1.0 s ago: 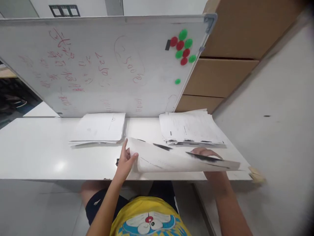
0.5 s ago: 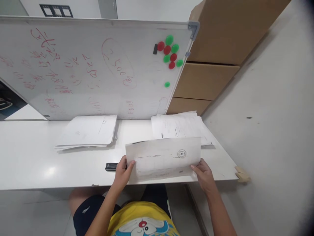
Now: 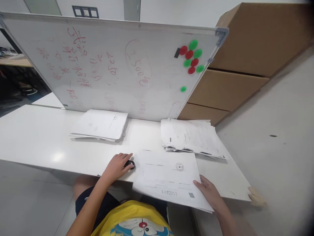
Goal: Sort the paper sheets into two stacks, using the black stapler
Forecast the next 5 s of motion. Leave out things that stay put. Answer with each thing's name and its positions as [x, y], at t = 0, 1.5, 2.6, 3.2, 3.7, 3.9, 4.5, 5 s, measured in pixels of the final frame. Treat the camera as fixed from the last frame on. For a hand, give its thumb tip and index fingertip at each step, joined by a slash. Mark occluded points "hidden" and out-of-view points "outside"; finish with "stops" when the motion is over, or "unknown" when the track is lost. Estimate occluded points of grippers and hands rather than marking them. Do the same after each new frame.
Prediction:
paper set with round seal and QR code: [168, 177] [160, 177] [191, 135] stops
mostly blank paper set with small round stamp: [102, 124] [102, 124] [102, 124] [104, 127] [134, 150] [144, 161] [175, 180] [168, 181]
left hand: [133, 163]/[134, 154] [131, 161]/[132, 156] [127, 161]/[131, 155] [109, 141]/[116, 137] [144, 170]/[153, 166] [158, 183]/[164, 177] [154, 190]/[156, 176] [147, 182]/[151, 174]
right hand: [193, 178]/[191, 176] [183, 177]/[181, 175] [212, 133]/[215, 129] [160, 152]/[158, 147] [153, 154]/[153, 151] [164, 163]/[164, 159] [191, 182]/[189, 176] [194, 174]/[203, 167]

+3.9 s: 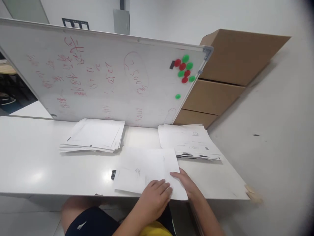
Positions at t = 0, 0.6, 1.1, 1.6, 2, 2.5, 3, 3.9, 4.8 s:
black stapler: [114, 174] [114, 174] [114, 174] [114, 174] [114, 174] [134, 173] [134, 175] [133, 173] [131, 172]
mostly blank paper set with small round stamp: [150, 172] [183, 190] [177, 192] [171, 189] [182, 192] [176, 198] [186, 196] [170, 192] [173, 185]
left hand: [166, 196]/[172, 188] [162, 204]/[162, 188] [153, 196]/[157, 186] [157, 195]/[160, 184] [153, 196]/[160, 184] [127, 176]/[130, 168] [127, 177]/[130, 169] [127, 177]/[130, 169] [134, 178]/[140, 168]
right hand: [170, 172]/[167, 168] [198, 190]/[194, 183] [199, 180]/[205, 172] [181, 166]/[179, 155] [173, 211]/[163, 188] [170, 222]/[159, 198] [171, 223]/[167, 201] [164, 219]/[152, 196] [176, 209]/[156, 190]

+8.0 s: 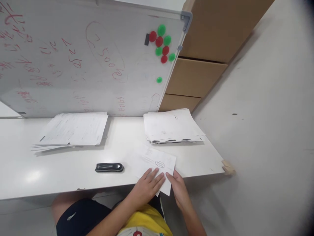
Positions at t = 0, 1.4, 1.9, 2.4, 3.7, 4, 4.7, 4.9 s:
black stapler: [109, 168] [115, 172] [116, 171] [116, 172] [115, 170] [113, 169] [103, 171] [103, 171]
small paper set with oval stamp: [155, 168] [155, 177] [146, 184] [140, 185] [139, 180] [140, 178] [167, 122] [167, 122]
printed form sheets: [76, 128] [76, 128] [76, 128] [76, 128] [76, 128] [76, 128] [71, 133] [70, 131]
left hand: [156, 186]/[165, 179] [119, 178]/[117, 159] [112, 175]/[118, 164] [112, 176]/[119, 166] [112, 175]/[120, 168] [111, 173]/[118, 165] [89, 149]/[95, 141] [88, 152]/[96, 145]
right hand: [167, 171]/[165, 164] [172, 168]/[172, 164] [161, 175]/[161, 171] [156, 176]/[156, 171] [155, 173]/[155, 168] [157, 169]/[156, 164] [183, 128]/[189, 120] [160, 146]/[161, 141]

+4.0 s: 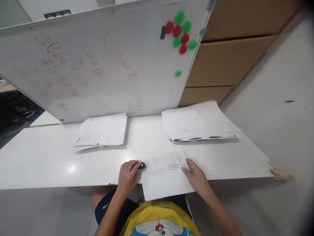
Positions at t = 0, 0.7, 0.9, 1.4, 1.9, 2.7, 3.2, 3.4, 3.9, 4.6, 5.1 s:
black stapler: [138, 166] [130, 167] stops
small paper set with oval stamp: [166, 175] [192, 118] stops
certificate paper set with black smudged edge: hidden hidden hidden [97, 133] [101, 135] [155, 148] [185, 160] [187, 159] [194, 150] [186, 147] [184, 146]
printed form sheets: [103, 130] [100, 133] [100, 132] [148, 142] [166, 147] [151, 127] hidden hidden hidden hidden hidden
left hand: [137, 169]/[143, 162] [115, 147]/[119, 140] [115, 149]/[121, 143] [141, 161]/[147, 155] [117, 150]/[121, 145] [173, 173]/[179, 171] [163, 146]/[153, 135] [163, 145]/[153, 134] [160, 141]/[160, 135] [149, 141]/[150, 139] [147, 142]/[149, 139]
right hand: [183, 167]/[181, 162] [212, 123]/[219, 113] [185, 144]/[185, 138] [161, 148]/[162, 143] [178, 154]/[179, 149] [176, 153]/[175, 151] [211, 158]/[209, 155] [214, 159]/[212, 157] [226, 157]/[222, 155] [221, 159]/[216, 154] [214, 158]/[210, 155]

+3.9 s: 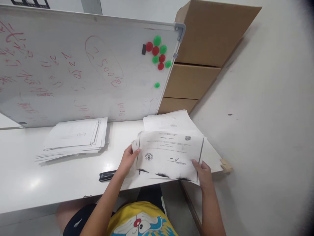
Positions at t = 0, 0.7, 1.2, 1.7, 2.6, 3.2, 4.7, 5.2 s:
black stapler: [108, 176] [108, 176] [108, 176] [108, 176] [117, 175] [118, 173] [109, 181] [109, 181]
certificate paper set with black smudged edge: [168, 156] [162, 154] [160, 153] [162, 157] [160, 179] [153, 180] [171, 133] [171, 132]
left hand: [140, 148]/[140, 142] [129, 149]/[131, 146] [127, 150]/[129, 147] [127, 157]/[127, 153] [118, 177]/[122, 169] [116, 178]/[124, 170] [89, 159]/[87, 148] [87, 147]/[89, 144]
right hand: [192, 159]/[190, 158] [188, 162]/[185, 158] [184, 162]/[181, 159] [184, 160]/[182, 160] [177, 170]/[176, 166] [173, 171]/[171, 167] [180, 126]/[184, 119] [146, 161]/[140, 159]

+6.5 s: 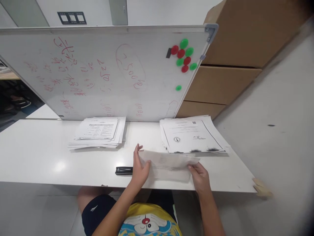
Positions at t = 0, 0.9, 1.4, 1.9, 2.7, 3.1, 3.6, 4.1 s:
black stapler: [125, 171] [132, 171] [131, 171] [131, 171] [123, 175] stops
small paper set with oval stamp: [168, 163] [167, 176] [160, 182] [160, 180] [191, 139] stops
small form sheets with dark header stripe: [98, 129] [98, 129] [98, 129] [98, 129] [98, 129] [97, 133] [142, 164] [171, 176]
left hand: [146, 160]/[139, 146] [136, 172]/[138, 164] [136, 170]/[135, 167] [137, 172]/[137, 165] [114, 155]/[114, 148] [107, 140]/[108, 139] [150, 187]/[157, 178] [143, 167]/[140, 153]
right hand: [188, 165]/[187, 161] [185, 177]/[181, 171] [175, 179]/[172, 170] [174, 177]/[172, 170] [205, 145]/[213, 136] [198, 159]/[204, 149] [158, 177]/[155, 168] [188, 177]/[187, 172]

